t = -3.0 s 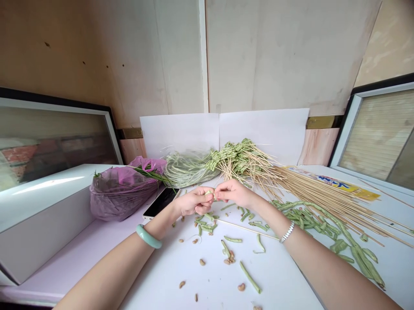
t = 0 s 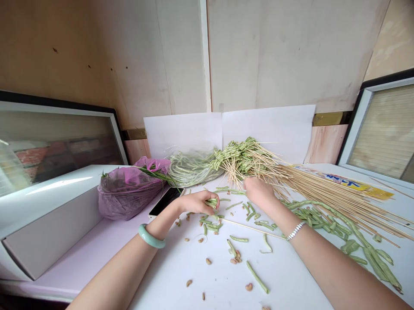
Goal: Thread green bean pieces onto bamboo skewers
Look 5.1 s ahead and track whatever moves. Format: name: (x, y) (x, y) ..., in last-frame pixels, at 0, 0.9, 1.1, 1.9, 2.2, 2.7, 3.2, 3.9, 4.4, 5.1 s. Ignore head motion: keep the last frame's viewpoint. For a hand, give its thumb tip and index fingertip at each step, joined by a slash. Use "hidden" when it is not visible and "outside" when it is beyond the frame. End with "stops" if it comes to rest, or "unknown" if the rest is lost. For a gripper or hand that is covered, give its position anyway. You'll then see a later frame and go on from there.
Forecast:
handful of snapped green bean pieces: (212, 203) (203, 179) (203, 182) (209, 192) (208, 192) (206, 188) (210, 194) (206, 194) (206, 192) (211, 196)
single long green bean: hidden (215, 185) (223, 179) (224, 196) (222, 194) (221, 187) (223, 195) (222, 193) (222, 187) (222, 194)
left hand: (213, 217)/(217, 212) (214, 178)/(215, 179) (207, 171)/(211, 174) (221, 194)/(212, 200) (218, 196)/(211, 202) (211, 175)/(211, 189) (222, 189)/(216, 200) (214, 195)/(204, 201) (212, 176)/(211, 191) (221, 183)/(216, 198)

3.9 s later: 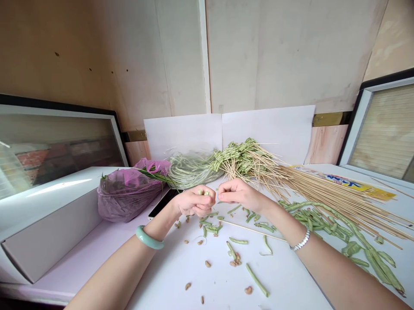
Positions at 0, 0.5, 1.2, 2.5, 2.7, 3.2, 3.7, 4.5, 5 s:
single long green bean: (221, 195) (222, 189) (222, 196) (222, 187) (222, 190) (224, 195) (217, 202) (221, 197) (225, 192)
left hand: (214, 197)/(203, 202) (212, 178)/(211, 193) (220, 185)/(216, 200) (212, 181)/(216, 188) (213, 182)/(217, 188) (227, 199)/(219, 203) (209, 206)/(206, 208) (218, 184)/(212, 193) (225, 191)/(216, 200)
right hand: (215, 197)/(223, 202) (218, 192)/(216, 196) (218, 199)/(220, 190) (224, 188)/(213, 185) (221, 195)/(209, 184) (219, 197)/(220, 190) (209, 204)/(228, 209) (218, 199)/(209, 189) (218, 200)/(225, 194)

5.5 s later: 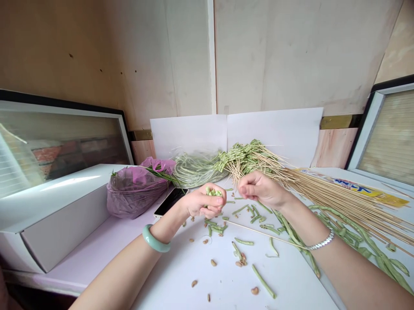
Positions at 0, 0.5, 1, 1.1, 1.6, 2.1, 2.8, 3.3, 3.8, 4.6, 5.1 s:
handful of snapped green bean pieces: (213, 193) (212, 193) (216, 195) (216, 192) (218, 203) (210, 187) (214, 192) (216, 192) (230, 217) (212, 210) (212, 210)
single long green bean: (288, 228) (229, 191) (228, 195) (230, 192) (232, 215) (289, 231) (226, 195) (232, 197) hidden hidden hidden
left hand: (228, 201)/(217, 205) (222, 179)/(216, 188) (231, 187)/(223, 198) (233, 192)/(222, 198) (227, 220)/(218, 212) (225, 180)/(216, 189) (227, 184)/(221, 192) (231, 197)/(223, 201) (239, 228)/(237, 222) (191, 190)/(189, 185) (181, 194)/(175, 191)
right hand: (234, 189)/(242, 198) (231, 195)/(216, 186) (225, 199)/(223, 176) (224, 200)/(224, 179) (229, 226)/(235, 225) (234, 176)/(225, 178) (222, 197)/(226, 195) (221, 204)/(232, 207) unknown

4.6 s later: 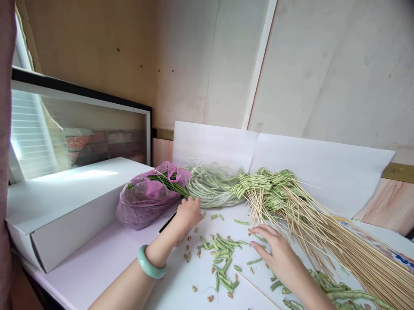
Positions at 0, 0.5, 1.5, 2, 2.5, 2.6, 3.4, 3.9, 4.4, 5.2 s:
bunch of long green beans: hidden hidden hidden hidden hidden hidden hidden hidden (212, 169) (226, 131)
left hand: (203, 215)/(202, 205) (191, 215)/(185, 208) (183, 183)/(180, 184) (185, 191)/(186, 191) (186, 196)/(188, 196) (186, 195)/(188, 196) (185, 195)/(187, 195) (185, 194)/(187, 195) (186, 195)/(188, 195) (189, 196)/(192, 196)
right hand: (255, 238)/(249, 235) (253, 241)/(247, 236) (225, 171)/(225, 165) (219, 169)/(220, 168) (212, 178)/(211, 176) (212, 179)/(211, 177) (206, 191)/(206, 191) (202, 195)/(202, 192) (210, 175)/(211, 173) (220, 123)/(221, 125)

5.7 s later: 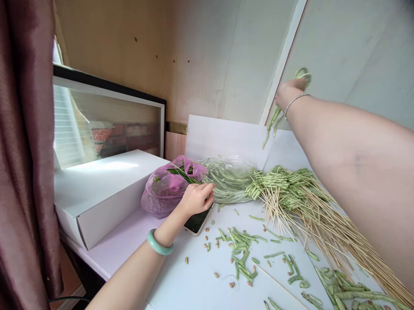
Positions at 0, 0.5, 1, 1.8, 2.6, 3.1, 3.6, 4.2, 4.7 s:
bunch of long green beans: (282, 102) (375, 44) (317, 199) (324, 204) (333, 218) stops
left hand: (210, 193)/(214, 191) (213, 196)/(219, 190) (224, 205)/(229, 201) (231, 218)/(230, 210) (265, 246)/(264, 249) unknown

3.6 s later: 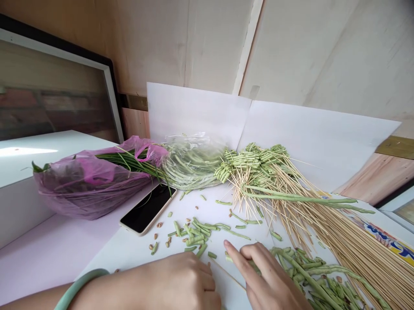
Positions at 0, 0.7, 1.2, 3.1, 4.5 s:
green bean pod: hidden (231, 285) hidden (246, 268) (250, 304)
left hand: outside (233, 305)/(216, 300) unknown
right hand: (257, 269)/(224, 242) (240, 289)/(227, 284) unknown

